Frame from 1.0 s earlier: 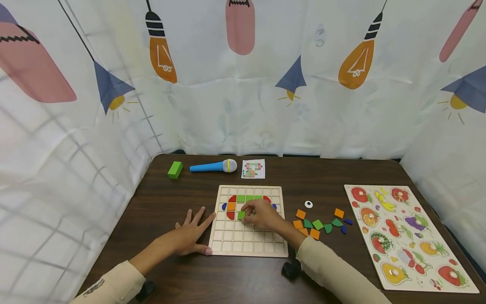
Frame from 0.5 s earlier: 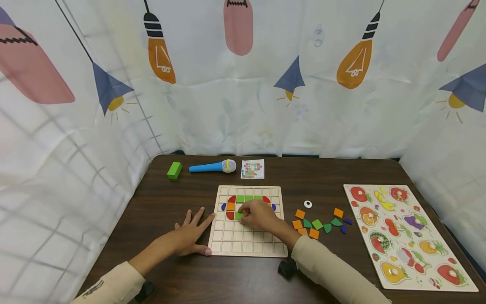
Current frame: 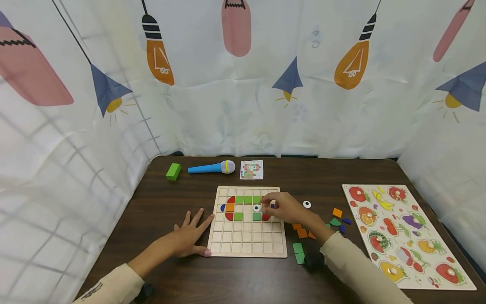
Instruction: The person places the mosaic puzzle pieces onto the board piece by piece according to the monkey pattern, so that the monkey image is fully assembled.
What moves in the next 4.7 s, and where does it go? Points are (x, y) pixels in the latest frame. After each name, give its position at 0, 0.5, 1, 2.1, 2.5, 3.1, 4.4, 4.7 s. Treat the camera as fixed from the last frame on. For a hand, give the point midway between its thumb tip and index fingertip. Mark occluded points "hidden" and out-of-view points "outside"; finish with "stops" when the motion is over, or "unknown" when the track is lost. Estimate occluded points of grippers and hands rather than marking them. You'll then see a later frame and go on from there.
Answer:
round white eye piece: (307, 204) (307, 204) (307, 204) (283, 205) (263, 206) (243, 207) (239, 207) (238, 208)
right hand: (254, 209) (299, 205) (300, 206) (273, 209) (253, 210) (233, 209) (229, 210) (229, 210)

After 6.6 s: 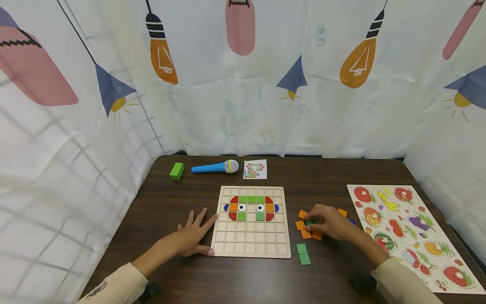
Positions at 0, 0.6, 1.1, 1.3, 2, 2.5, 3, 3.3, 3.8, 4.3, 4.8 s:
orange square tile: (317, 236) (316, 234) (317, 234) (317, 234) (317, 233) (291, 225) (252, 227) (242, 227) stops
right hand: (299, 227) (308, 235) (309, 236) (309, 236) (308, 235) (279, 230) (242, 232) (233, 231) (233, 230) (258, 221) (295, 216)

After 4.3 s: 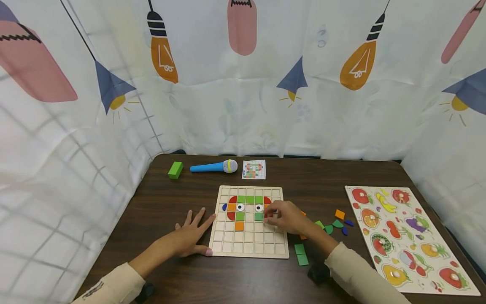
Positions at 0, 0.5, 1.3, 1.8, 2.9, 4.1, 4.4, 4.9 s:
orange square tile: (301, 215) (301, 215) (301, 215) (301, 213) (251, 227) stops
right hand: (257, 221) (293, 216) (294, 217) (291, 215) (243, 231) (250, 226) (280, 221) (329, 215)

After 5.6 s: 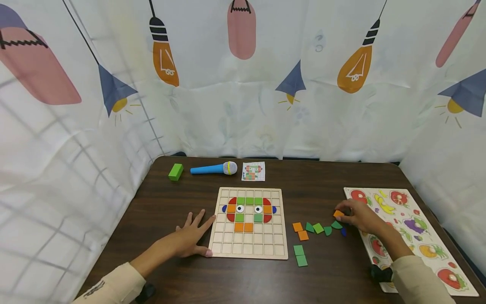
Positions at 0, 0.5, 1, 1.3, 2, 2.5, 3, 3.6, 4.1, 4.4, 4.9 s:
orange square tile: (338, 215) (332, 210) (304, 220) (284, 228) (255, 236) (247, 237) stops
right hand: (330, 217) (321, 213) (294, 225) (276, 231) (246, 241) (241, 243) (241, 243) (243, 241) (261, 231) (284, 227) (291, 230)

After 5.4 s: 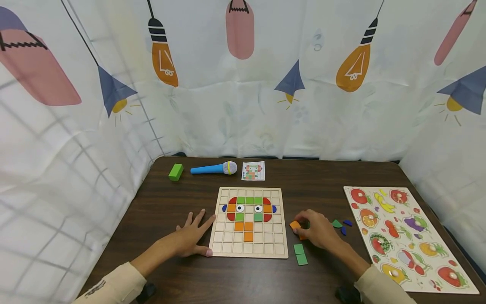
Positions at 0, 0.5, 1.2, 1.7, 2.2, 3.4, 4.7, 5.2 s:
orange square tile: (295, 225) (291, 222) (259, 243) (247, 248) stops
right hand: (288, 229) (281, 225) (251, 248) (240, 253) (240, 252) (281, 235) (288, 250) (283, 247)

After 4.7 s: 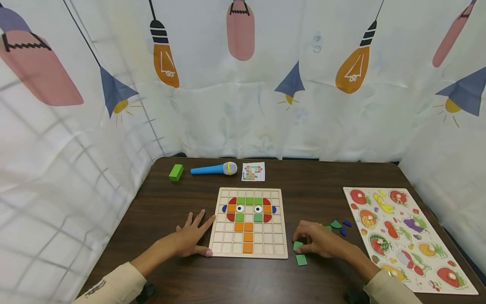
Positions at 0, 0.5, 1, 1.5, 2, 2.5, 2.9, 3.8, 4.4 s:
dark green square tile: (298, 247) (293, 243) (283, 239) (259, 237) (243, 237) (237, 237) stops
right hand: (288, 250) (283, 247) (272, 245) (250, 240) (234, 242) (229, 241) (230, 241) (269, 249) (292, 260)

